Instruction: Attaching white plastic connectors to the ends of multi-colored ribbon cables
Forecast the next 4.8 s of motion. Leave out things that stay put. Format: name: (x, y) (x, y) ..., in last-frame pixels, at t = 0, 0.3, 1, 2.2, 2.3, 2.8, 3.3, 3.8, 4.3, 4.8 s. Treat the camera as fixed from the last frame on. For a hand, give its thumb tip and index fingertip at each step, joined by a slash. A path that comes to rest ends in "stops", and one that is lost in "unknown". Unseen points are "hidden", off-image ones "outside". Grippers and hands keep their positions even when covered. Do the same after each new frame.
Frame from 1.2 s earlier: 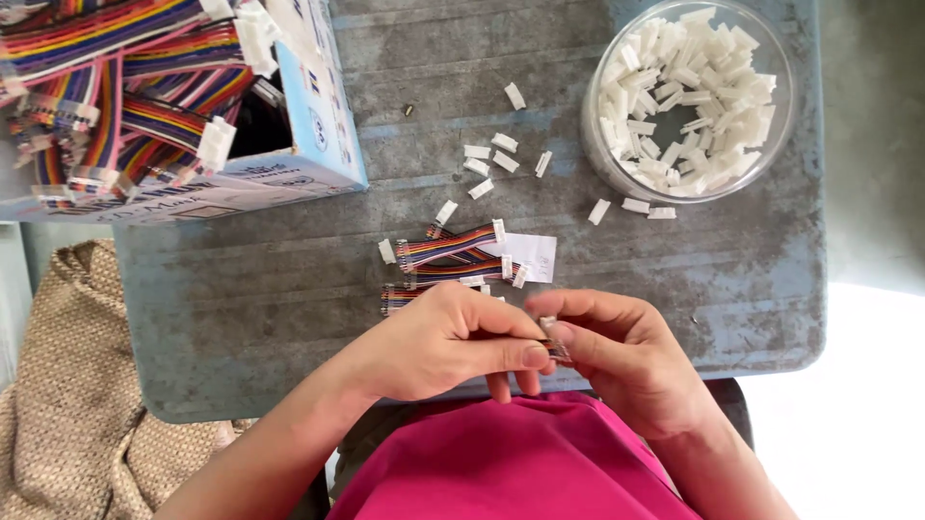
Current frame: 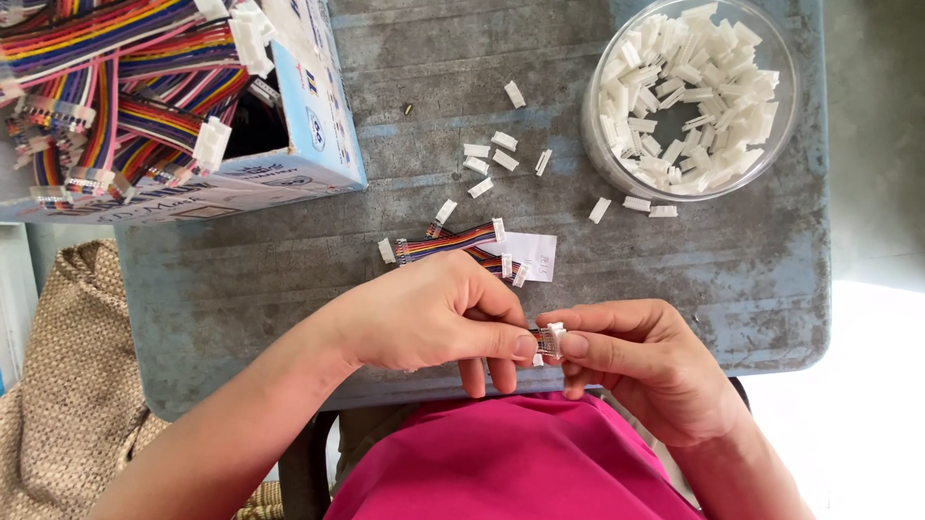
multi-colored ribbon cable: (541, 341) (540, 334) (537, 327) (537, 326) (538, 327) (531, 325) (533, 305) (530, 301) (529, 296) (537, 283)
white plastic connector: (556, 335) (556, 329) (553, 321) (552, 321) (552, 322) (549, 319) (549, 304) (547, 298) (547, 297) (560, 288)
left hand: (535, 351)/(524, 375) (539, 345)/(529, 366) (539, 340)/(526, 366) (532, 332)/(524, 360) (534, 328)/(525, 356) (524, 332)/(495, 359) (533, 318)/(488, 334) (527, 308)/(506, 322) (529, 305)/(508, 315) (519, 287)/(507, 295)
right hand: (569, 351)/(545, 324) (567, 345)/(549, 318) (556, 335)/(548, 324) (552, 334)/(548, 322) (553, 334)/(545, 324) (554, 332)/(547, 319) (553, 317)/(541, 306) (550, 312)/(539, 301) (550, 312)/(537, 298) (565, 300)/(556, 282)

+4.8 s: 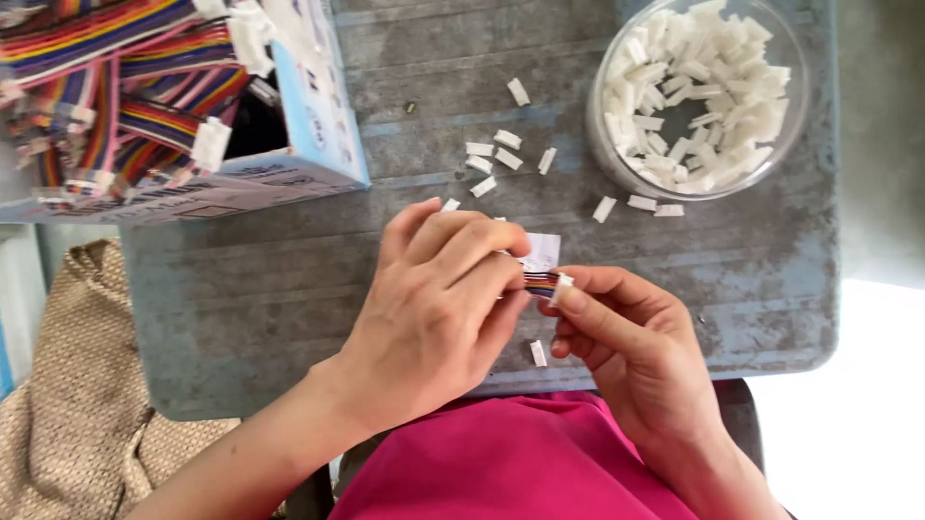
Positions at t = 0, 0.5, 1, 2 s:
multi-colored ribbon cable: (538, 283) (535, 279) (521, 268) (446, 251)
white plastic connector: (562, 287) (557, 281) (558, 288) (483, 240)
left hand: (520, 287)/(508, 296) (529, 293)/(523, 293) (527, 285)/(520, 290) (472, 261)/(463, 246)
right hand: (567, 300)/(557, 282) (563, 291)/(550, 275) (564, 298)/(556, 282) (549, 275)/(539, 257)

